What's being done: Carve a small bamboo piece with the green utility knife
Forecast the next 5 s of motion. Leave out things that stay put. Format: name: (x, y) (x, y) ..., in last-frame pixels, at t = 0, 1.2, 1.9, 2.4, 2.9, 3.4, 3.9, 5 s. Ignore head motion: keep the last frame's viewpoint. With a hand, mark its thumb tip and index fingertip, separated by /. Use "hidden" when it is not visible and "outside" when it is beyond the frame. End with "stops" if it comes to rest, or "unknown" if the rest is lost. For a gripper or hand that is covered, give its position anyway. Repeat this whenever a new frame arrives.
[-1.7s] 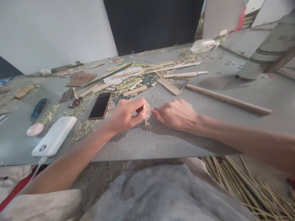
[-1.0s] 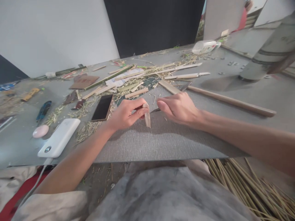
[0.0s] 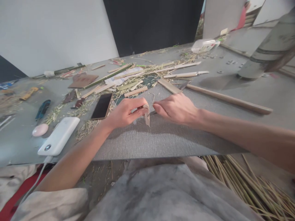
green utility knife: (162, 109) (163, 108) (161, 110) (161, 112) (168, 112) (161, 112) (162, 114) (167, 111)
right hand: (153, 105)/(163, 113) (156, 101)/(164, 110) (151, 105)/(160, 112) (151, 107)/(161, 114) (152, 113)/(162, 118) (151, 106)/(160, 113) (151, 111)/(159, 115) (150, 111)/(160, 116)

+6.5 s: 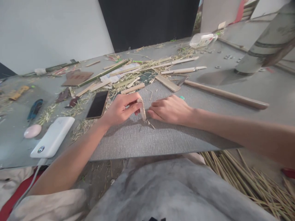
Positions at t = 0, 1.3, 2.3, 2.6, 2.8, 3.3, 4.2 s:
small bamboo piece: (143, 110) (140, 103) (146, 115) (147, 119) (149, 120) stops
green utility knife: (166, 109) (160, 115) (165, 122) (165, 125) (167, 125) (169, 126) (170, 126)
left hand: (143, 104)/(141, 110) (136, 91)/(136, 103) (148, 121)/(154, 124) (159, 126)/(152, 129) (159, 125)/(153, 130) (160, 126)/(152, 134) (160, 126)/(152, 136)
right hand: (149, 110)/(158, 114) (151, 118)/(151, 117) (160, 127)/(154, 120) (159, 131)/(157, 122) (162, 132)/(157, 122) (166, 131)/(157, 118) (166, 128)/(161, 116)

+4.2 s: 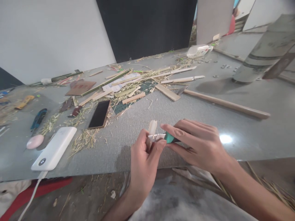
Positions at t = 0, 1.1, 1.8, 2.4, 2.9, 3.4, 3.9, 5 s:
left hand: (161, 138)/(154, 148) (147, 136)/(156, 147) (149, 139)/(157, 152) (146, 135)/(154, 147) (150, 136)/(157, 146) (148, 137)/(153, 151) (150, 137)/(156, 152) (168, 146)/(164, 148)
right hand: (168, 140)/(163, 128) (174, 140)/(166, 133) (173, 140)/(165, 134) (170, 149)/(163, 135) (168, 147)/(162, 133) (166, 144)/(163, 130) (168, 146)/(164, 130) (167, 150)/(161, 135)

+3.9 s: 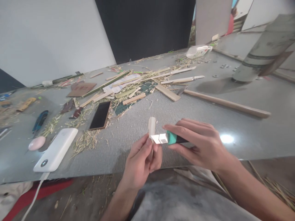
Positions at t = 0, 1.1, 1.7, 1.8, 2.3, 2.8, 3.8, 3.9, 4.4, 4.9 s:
left hand: (151, 137)/(157, 153) (169, 146)/(165, 148) (165, 142)/(163, 147) (164, 141)/(162, 148) (162, 138)/(158, 150) (152, 137)/(157, 150) (150, 136)/(155, 151) (149, 136)/(155, 151) (151, 138)/(152, 154) (151, 135)/(153, 149)
right hand: (169, 146)/(165, 130) (168, 150)/(162, 135) (167, 147)/(163, 132) (166, 146)/(164, 131) (167, 142)/(165, 128) (168, 141)/(166, 127) (175, 144)/(170, 135) (175, 144)/(170, 135) (174, 143)/(168, 134) (169, 146)/(168, 134)

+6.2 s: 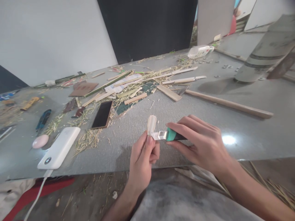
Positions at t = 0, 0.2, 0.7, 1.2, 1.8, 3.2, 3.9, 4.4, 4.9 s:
small bamboo piece: (151, 130) (151, 130) (151, 130) (151, 129) (152, 131) (157, 133) (154, 131) (154, 132) (150, 130)
green utility knife: (175, 135) (175, 135) (174, 134) (175, 133) (182, 134) (180, 139) (179, 134) (180, 133) (179, 137)
left hand: (150, 135)/(153, 152) (150, 135)/(149, 151) (151, 134)/(150, 152) (152, 134)/(151, 150) (151, 135)/(155, 146) (153, 137)/(157, 152) (153, 135)/(158, 149) (151, 136)/(158, 148) (150, 133)/(156, 146)
right hand: (168, 139)/(168, 129) (169, 139)/(168, 130) (169, 138)/(168, 128) (169, 137)/(169, 127) (180, 136)/(174, 131) (175, 149)/(170, 134) (171, 140)/(172, 129) (174, 138)/(175, 128) (172, 143)/(170, 133)

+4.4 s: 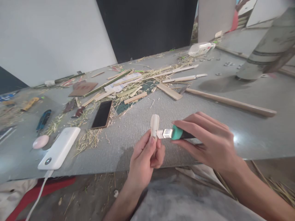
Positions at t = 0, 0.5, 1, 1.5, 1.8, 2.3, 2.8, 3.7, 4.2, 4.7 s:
small bamboo piece: (154, 131) (150, 130) (152, 129) (153, 130) (158, 131) (149, 125) (148, 110) (148, 118) (148, 119) (153, 118)
green utility knife: (181, 133) (179, 136) (178, 133) (182, 131) (189, 129) (187, 120) (173, 109) (167, 124) (167, 125) (170, 129)
left hand: (151, 136)/(158, 148) (150, 133)/(157, 146) (155, 135)/(160, 147) (153, 135)/(160, 141) (157, 136)/(164, 146) (154, 129)/(156, 121) (151, 102)/(147, 109) (152, 120)/(148, 121) (152, 119)/(148, 121) (157, 115)/(153, 118)
right hand: (174, 138)/(176, 128) (173, 143)/(171, 133) (171, 139)/(170, 128) (179, 135)/(172, 128) (185, 131)/(177, 125) (167, 128)/(174, 137) (167, 117)/(170, 110) (162, 133)/(165, 126) (162, 133)/(165, 125) (163, 134)/(161, 125)

